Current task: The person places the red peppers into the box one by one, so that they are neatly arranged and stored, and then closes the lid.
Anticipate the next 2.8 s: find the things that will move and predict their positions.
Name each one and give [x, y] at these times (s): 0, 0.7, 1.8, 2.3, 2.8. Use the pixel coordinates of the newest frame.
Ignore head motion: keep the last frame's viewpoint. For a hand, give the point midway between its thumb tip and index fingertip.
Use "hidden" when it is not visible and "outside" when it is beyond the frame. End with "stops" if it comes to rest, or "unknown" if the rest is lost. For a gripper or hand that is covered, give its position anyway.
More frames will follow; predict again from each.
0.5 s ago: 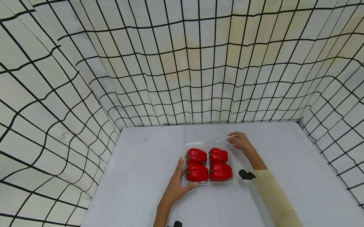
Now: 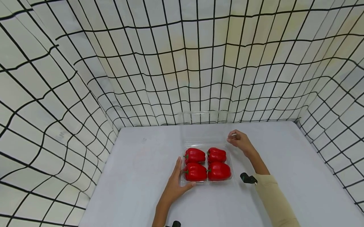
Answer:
clear plastic clamshell box lid: [205, 126] [206, 156] [207, 161] stops
right hand: [220, 138] [224, 146] [227, 174] [227, 182] [227, 182]

